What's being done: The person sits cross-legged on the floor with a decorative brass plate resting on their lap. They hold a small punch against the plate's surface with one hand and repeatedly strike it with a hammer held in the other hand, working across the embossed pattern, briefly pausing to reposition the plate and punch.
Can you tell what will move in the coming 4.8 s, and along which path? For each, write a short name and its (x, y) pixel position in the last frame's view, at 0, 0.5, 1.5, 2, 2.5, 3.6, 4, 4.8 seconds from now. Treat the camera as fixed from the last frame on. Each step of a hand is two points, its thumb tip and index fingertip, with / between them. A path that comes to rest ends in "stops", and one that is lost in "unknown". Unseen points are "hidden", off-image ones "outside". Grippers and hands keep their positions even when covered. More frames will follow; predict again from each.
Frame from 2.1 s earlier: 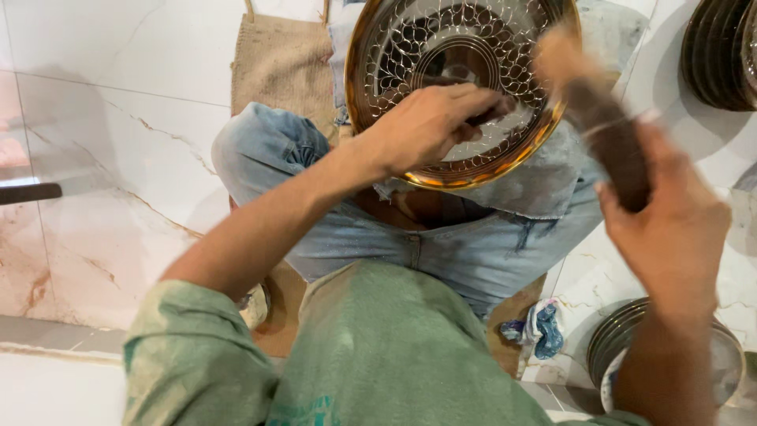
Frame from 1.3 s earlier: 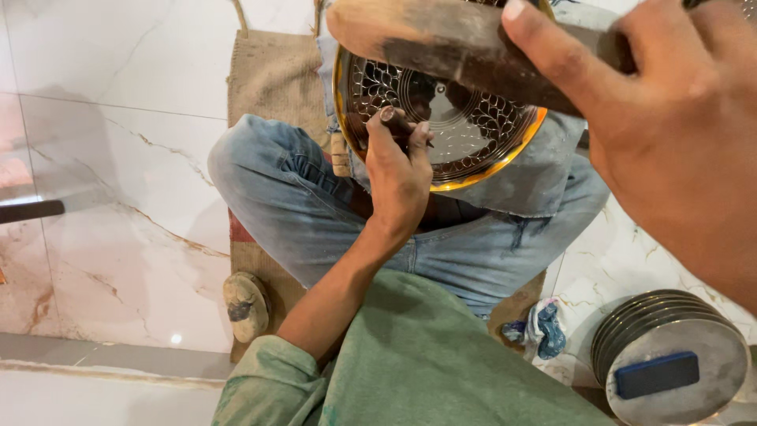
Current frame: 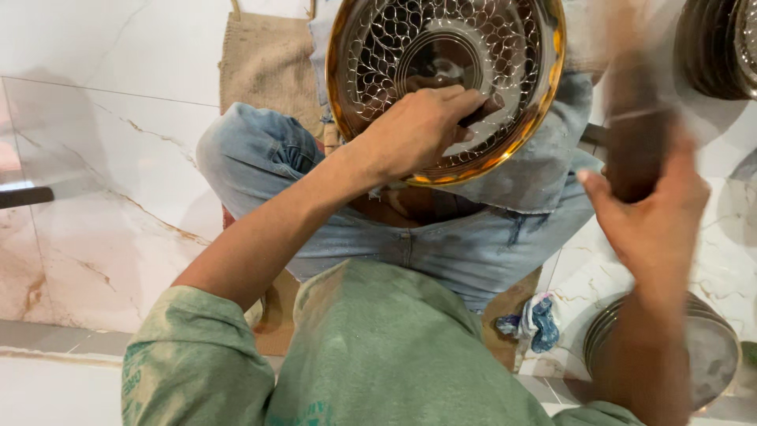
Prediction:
small metal punch: (477, 114) (499, 121) (417, 97) (393, 131) (401, 123) (352, 67) (375, 107) (451, 90)
wooden bat-shaped mallet: (635, 112) (596, 190) (543, 57) (470, 105) (445, 79) (527, 103) (680, 134) (566, 72)
left hand: (470, 137)/(486, 103) (474, 142)/(521, 115) (434, 111)/(423, 84) (413, 121)/(393, 105) (423, 110)/(404, 95) (382, 63)/(364, 49) (400, 114)/(380, 95) (459, 121)/(456, 78)
right hand: (582, 170)/(652, 116) (531, 223)/(602, 187) (575, 113)/(536, 15) (571, 127)/(464, 74) (558, 105)/(462, 25) (489, 167)/(558, 114) (616, 131)/outside (602, 138)/(601, 43)

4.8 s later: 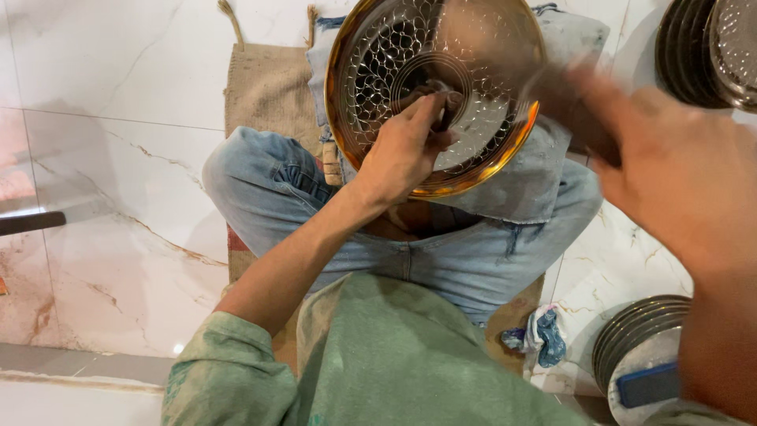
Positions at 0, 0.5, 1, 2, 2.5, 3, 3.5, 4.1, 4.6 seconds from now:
small metal punch: (445, 109) (460, 120) (473, 144) (493, 105) (503, 132) (492, 130) (427, 100) (477, 108) (496, 157)
wooden bat-shaped mallet: (550, 89) (592, 105) (552, 165) (615, 216) (605, 181) (632, 186) (532, 74) (678, 141) (596, 213)
left hand: (453, 137)/(448, 98) (460, 149)/(462, 122) (461, 167)/(478, 140) (483, 129)/(512, 90) (478, 150)/(518, 125) (474, 148)/(509, 124) (442, 122)/(436, 90) (468, 132)/(489, 88) (473, 165)/(517, 152)
right hand: (590, 149)/(580, 61) (580, 176)/(620, 84) (561, 219)/(612, 151) (530, 237)/(617, 199) (544, 225)/(604, 178) (560, 222)/(642, 177) (581, 126)/(570, 49) (601, 162)/(727, 113) (535, 229)/(603, 216)

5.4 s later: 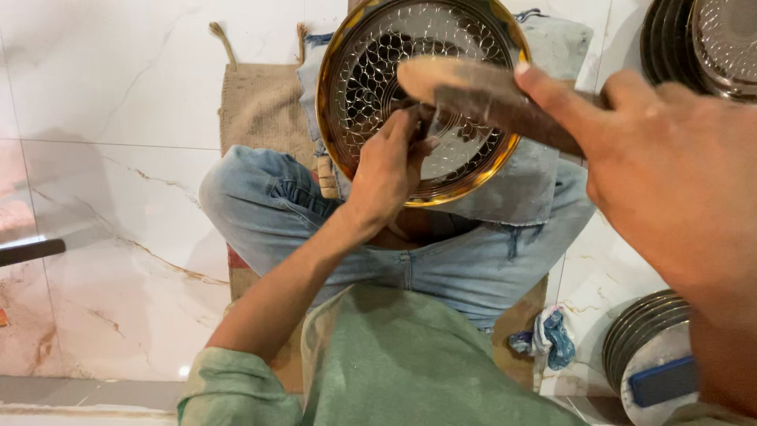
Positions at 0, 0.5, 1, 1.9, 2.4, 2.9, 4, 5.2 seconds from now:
small metal punch: (422, 123) (450, 112) (476, 141) (423, 127) (445, 122) (478, 150) (401, 140) (490, 182)
wooden bat-shaped mallet: (509, 104) (593, 92) (576, 165) (507, 109) (603, 114) (602, 171) (476, 114) (604, 226)
left hand: (432, 138)/(424, 107) (452, 137)/(454, 92) (462, 160)/(493, 126) (428, 145)/(424, 119) (447, 147)/(444, 99) (458, 169)/(493, 133) (419, 154)/(402, 141) (470, 200)/(502, 180)
right hand: (587, 142)/(534, 54) (527, 161)/(604, 93) (561, 219)/(611, 167) (578, 162)/(547, 68) (535, 155)/(594, 98) (548, 215)/(622, 160) (555, 146)/(502, 75) (533, 246)/(595, 213)

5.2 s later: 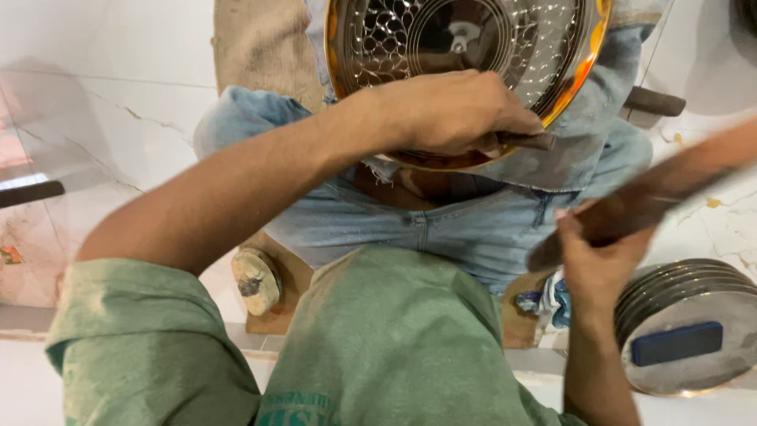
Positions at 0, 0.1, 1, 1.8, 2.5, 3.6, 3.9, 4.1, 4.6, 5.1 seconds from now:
small metal punch: (524, 140) (520, 151) (441, 90) (363, 102) (378, 114) (398, 107) (432, 100) (480, 108) (391, 53) (423, 93)
wooden bat-shaped mallet: (645, 195) (596, 197) (547, 64) (690, 133) (441, 65) (475, 50) (535, 77) (586, 96) (612, 179) (672, 107)
left hand: (498, 159)/(539, 139) (491, 162)/(515, 148) (451, 107)/(443, 72) (397, 109)/(368, 95) (405, 116)/(384, 116) (421, 114)/(404, 111) (448, 111)/(444, 82) (461, 129)/(491, 89) (428, 83)/(408, 47) (452, 110)/(429, 73)
right hand: (559, 211)/(638, 179) (545, 228)/(616, 200) (633, 126)/(578, 10) (591, 134)/(751, 61) (516, 99)/outside (571, 69)/outside (606, 107)/(611, 2) (604, 153)/(669, 67) (546, 213)/(620, 171) (560, 132)/(676, 76)

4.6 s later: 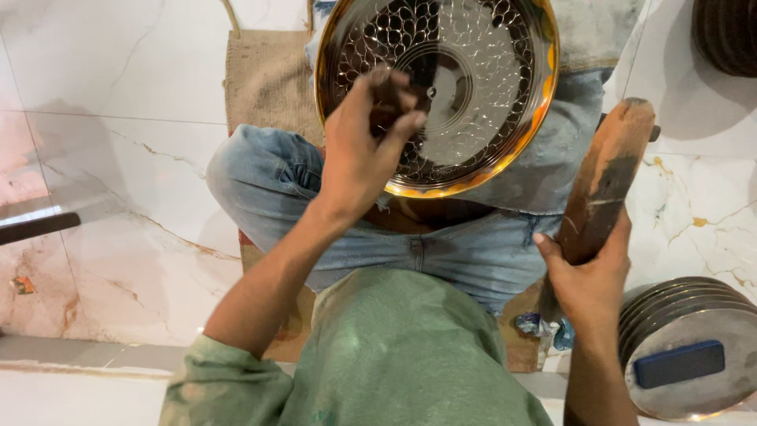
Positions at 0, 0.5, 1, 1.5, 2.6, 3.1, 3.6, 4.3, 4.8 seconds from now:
small metal punch: (386, 93) (416, 126) (422, 125) (466, 129) (493, 181) (492, 189) (477, 132) (421, 119) (425, 124)
wooden bat-shaped mallet: (597, 201) (640, 136) (504, 71) (564, 142) (552, 270) (586, 268) (558, 215) (676, 110) (510, 95)
left hand: (419, 119)/(401, 88) (443, 141)/(420, 109) (442, 140)/(427, 120) (463, 152)/(482, 115) (466, 196)/(513, 177) (464, 198)/(498, 192) (475, 147)/(502, 116) (446, 134)/(424, 102) (445, 132)/(429, 103)
right hand: (538, 235)/(604, 193) (542, 159)/(640, 109) (597, 131)/(561, 32) (600, 187)/(632, 117) (496, 277)/(572, 262) (509, 269)/(566, 251) (525, 255)/(588, 205) (568, 153)/(724, 114) (575, 133)/(542, 35)

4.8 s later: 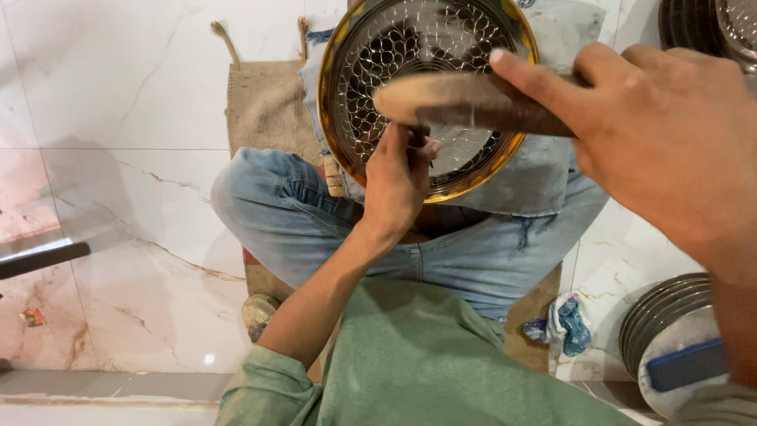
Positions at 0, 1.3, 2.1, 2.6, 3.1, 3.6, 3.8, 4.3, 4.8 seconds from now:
small metal punch: (416, 137) (489, 163) (433, 108) (396, 130) (435, 120) (484, 145) (480, 119) (482, 146) (383, 94)
wooden bat-shaped mallet: (491, 104) (578, 240) (555, 153) (608, 51) (534, 107) (587, 183) (578, 210) (559, 187) (689, 121)
left hand: (436, 144)/(419, 117) (466, 180)/(506, 159) (437, 135)/(449, 94) (422, 137)/(402, 119) (441, 136)/(439, 103) (459, 163)/(490, 133) (468, 146)/(497, 111) (462, 162)/(498, 139) (419, 116)/(396, 83)
right hand: (555, 135)/(514, 47) (519, 255)/(602, 222) (558, 206)/(588, 124) (535, 110)/outside (584, 153)/(556, 54) (546, 218)/(616, 181) (529, 238)/(595, 199) (541, 221)/(594, 178) (596, 157)/(681, 117)

